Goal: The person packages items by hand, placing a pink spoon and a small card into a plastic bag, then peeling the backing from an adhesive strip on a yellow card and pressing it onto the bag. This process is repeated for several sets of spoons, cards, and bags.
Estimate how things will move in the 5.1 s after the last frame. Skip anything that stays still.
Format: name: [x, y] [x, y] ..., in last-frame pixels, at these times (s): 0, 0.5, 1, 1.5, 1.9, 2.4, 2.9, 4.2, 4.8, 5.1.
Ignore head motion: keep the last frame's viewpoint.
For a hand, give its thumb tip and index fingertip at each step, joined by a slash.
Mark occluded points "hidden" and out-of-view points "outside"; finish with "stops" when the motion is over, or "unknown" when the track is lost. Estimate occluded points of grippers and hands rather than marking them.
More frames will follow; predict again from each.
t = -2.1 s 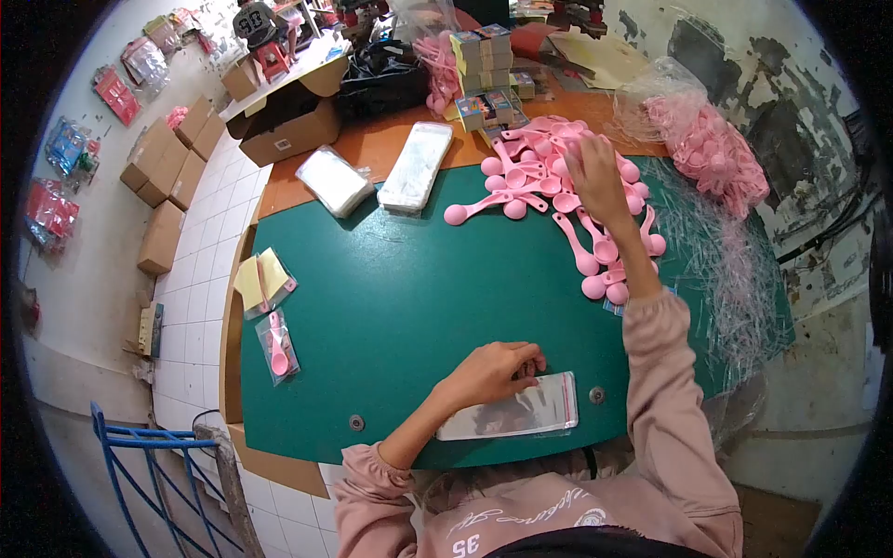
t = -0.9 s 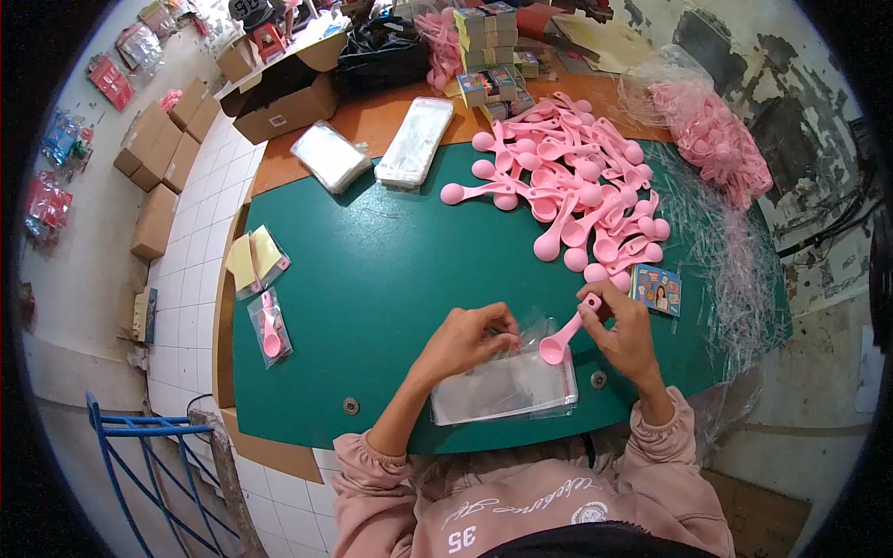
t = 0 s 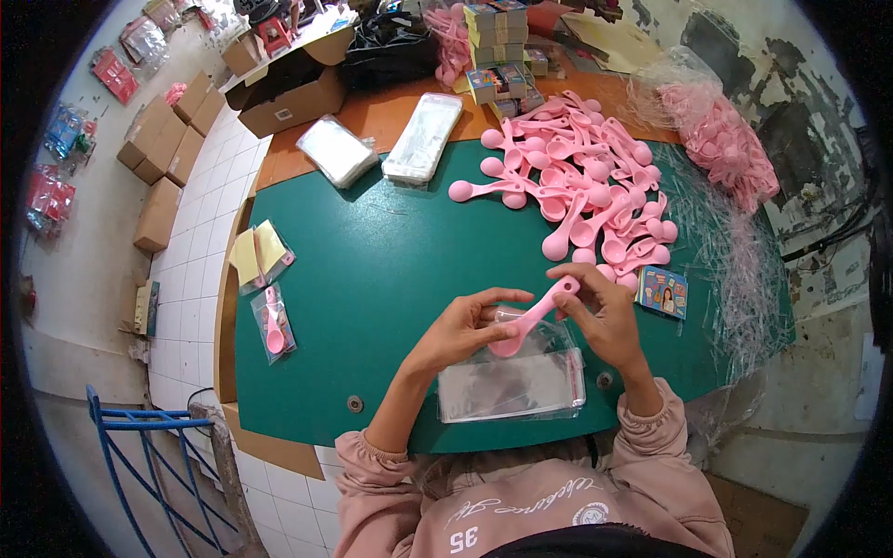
pink plastic spoon: [532, 317] [490, 351] [478, 340] [483, 342] [480, 344] [480, 345] [481, 354] hidden hidden [506, 327]
clear plastic bag: [509, 339] [510, 333] [504, 313] [504, 323] [504, 323] [502, 326] [505, 331] [492, 288] [491, 298] [491, 301]
picture card with yellow back: [663, 292] [663, 292] [666, 290] [565, 304] [590, 270] [563, 298] [534, 311] [489, 273] [489, 287] [491, 288]
left hand: [521, 325]/[528, 297] [517, 307]/[533, 320] [498, 287]/[521, 298] [518, 298]/[532, 309] [517, 297]/[532, 309] [515, 297]/[526, 312] [515, 310]/[527, 292] [469, 340]/[453, 307] [484, 343]/[469, 301] [471, 344]/[461, 306]
right hand: [555, 298]/[555, 276] [547, 350]/[530, 312] [683, 286]/[697, 277] [573, 303]/[577, 286] [602, 260]/[603, 249] [571, 294]/[575, 277] [559, 313]/[557, 287] [521, 363]/[508, 337] [498, 373]/[498, 361] [570, 358]/[570, 344]

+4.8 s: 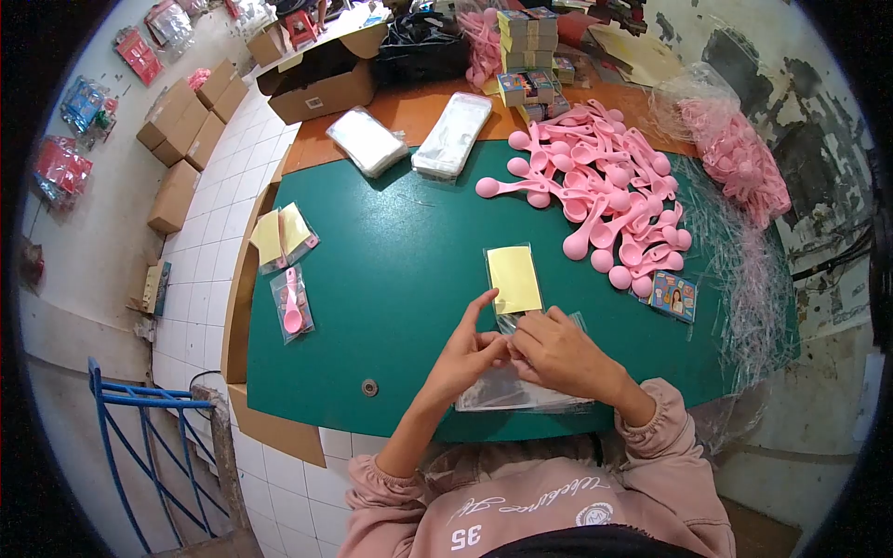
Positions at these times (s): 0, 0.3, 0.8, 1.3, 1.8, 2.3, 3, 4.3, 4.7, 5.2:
pink plastic spoon: hidden [527, 319] [538, 305] [542, 319] [541, 322] [470, 307] [337, 264] stops
clear plastic bag: [515, 289] [514, 292] [520, 281] [518, 292] [519, 292] [449, 274] [317, 249] stops
picture card with yellow back: [513, 279] [514, 280] [518, 270] [518, 282] [518, 283] [449, 268] [315, 244] stops
pink plastic spoon: [586, 227] [586, 227] [586, 227] [586, 227] [586, 227] [585, 226] [615, 281] [572, 283] stops
clear plastic bag: hidden hidden hidden hidden hidden [534, 348] [533, 345] [531, 317] stops
left hand: [505, 333]/[492, 293] [493, 333]/[484, 297] [509, 329]/[518, 317] [510, 336]/[507, 324] [507, 324]/[499, 315] [443, 309]/[435, 271] [549, 332]/[546, 316] [529, 302]/[527, 284] [528, 303]/[527, 279] [530, 306]/[527, 276]
right hand: [517, 362]/[519, 350] [590, 348]/[589, 335] [546, 350]/[546, 307] [550, 327]/[555, 318] [548, 308]/[555, 304] [586, 249]/[576, 229] [635, 260]/[631, 243] [605, 268]/[610, 253] stops

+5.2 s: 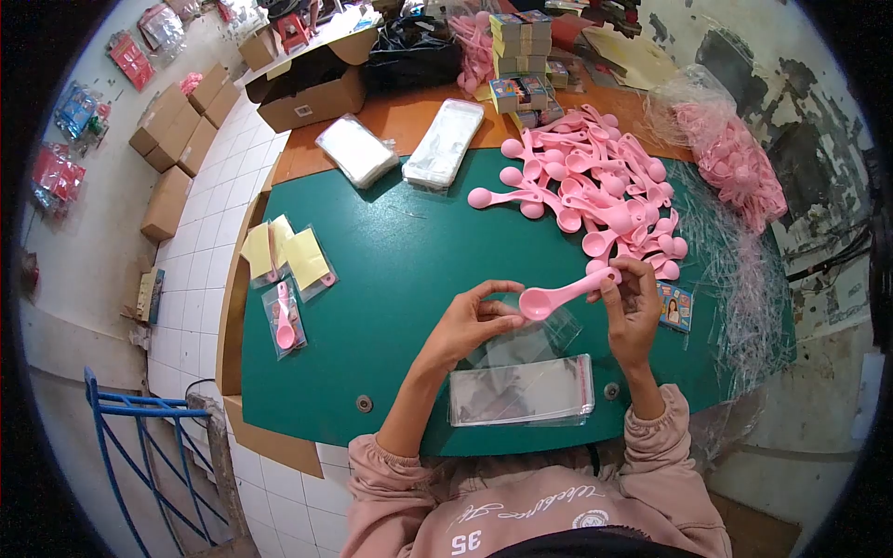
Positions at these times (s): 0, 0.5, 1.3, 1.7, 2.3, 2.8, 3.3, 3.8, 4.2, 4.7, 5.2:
pink plastic spoon: [568, 293] [556, 304] [495, 346] [484, 337] [482, 329] [470, 345] [472, 347] [470, 348] [472, 348] [479, 338] [497, 311]
clear plastic bag: [523, 332] [520, 331] [527, 322] [521, 316] [510, 326] [491, 333] [491, 335] [490, 339] [488, 338] [498, 322] [515, 300]
picture card with yellow back: [674, 307] [674, 307] [667, 305] [677, 300] [571, 245] [506, 318] [511, 321] [502, 325] [494, 328] [500, 316] [516, 292]
left hand: [524, 322]/[520, 291] [524, 324]/[523, 291] [501, 299]/[523, 297] [510, 288]/[524, 301] [507, 277]/[519, 286] [509, 301]/[519, 300] [507, 304]/[514, 301] [512, 310]/[522, 299] [509, 306]/[514, 263] [480, 328]/[490, 313] [470, 314]/[481, 273]
right hand: [601, 281]/[607, 262] [589, 288]/[596, 269] [682, 293]/[698, 280] [692, 296]/[699, 289] [592, 242]/[593, 238] [523, 311]/[538, 301] [532, 302]/[531, 299] [529, 314]/[525, 307] [518, 322]/[514, 312] [530, 317]/[526, 314] [531, 299]/[536, 298]

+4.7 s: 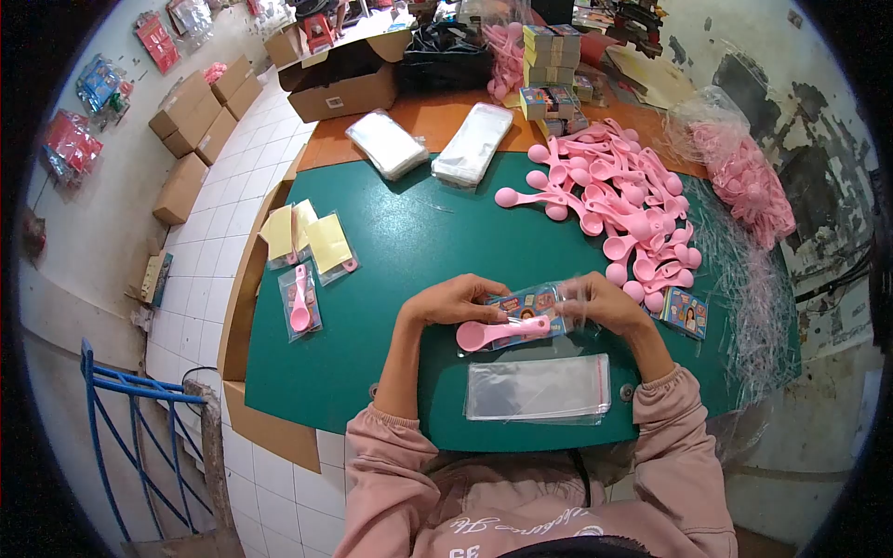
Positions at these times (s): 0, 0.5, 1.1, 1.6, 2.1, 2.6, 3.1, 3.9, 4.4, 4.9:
pink plastic spoon: [502, 331] [522, 305] [527, 298] [530, 293] [522, 284] [529, 290] [527, 290] [531, 284] [525, 283] [536, 279]
clear plastic bag: [522, 315] [540, 294] [543, 290] [545, 286] [538, 281] [542, 284] [543, 285] [543, 280] [537, 280] [548, 273]
picture card with yellow back: [523, 311] [540, 288] [542, 284] [546, 279] [538, 273] [544, 275] [535, 271] [544, 272] [539, 273] [535, 261]
left hand: [504, 321]/[513, 308] [496, 305]/[507, 267] [501, 289]/[505, 279] [506, 289]/[508, 272] [498, 275]/[503, 262] [503, 284]/[509, 265] [500, 273]/[503, 264] [503, 271]/[507, 261] [501, 263]/[503, 255] [505, 261]/[492, 233]
right hand: [555, 310]/[550, 309] [557, 293]/[560, 293] [557, 294]/[559, 289] [561, 288]/[571, 287] [556, 286]/[549, 278] [553, 287]/[554, 281] [554, 288]/[555, 283] [556, 285]/[551, 275] [548, 288]/[550, 283] [557, 271]/[559, 267]

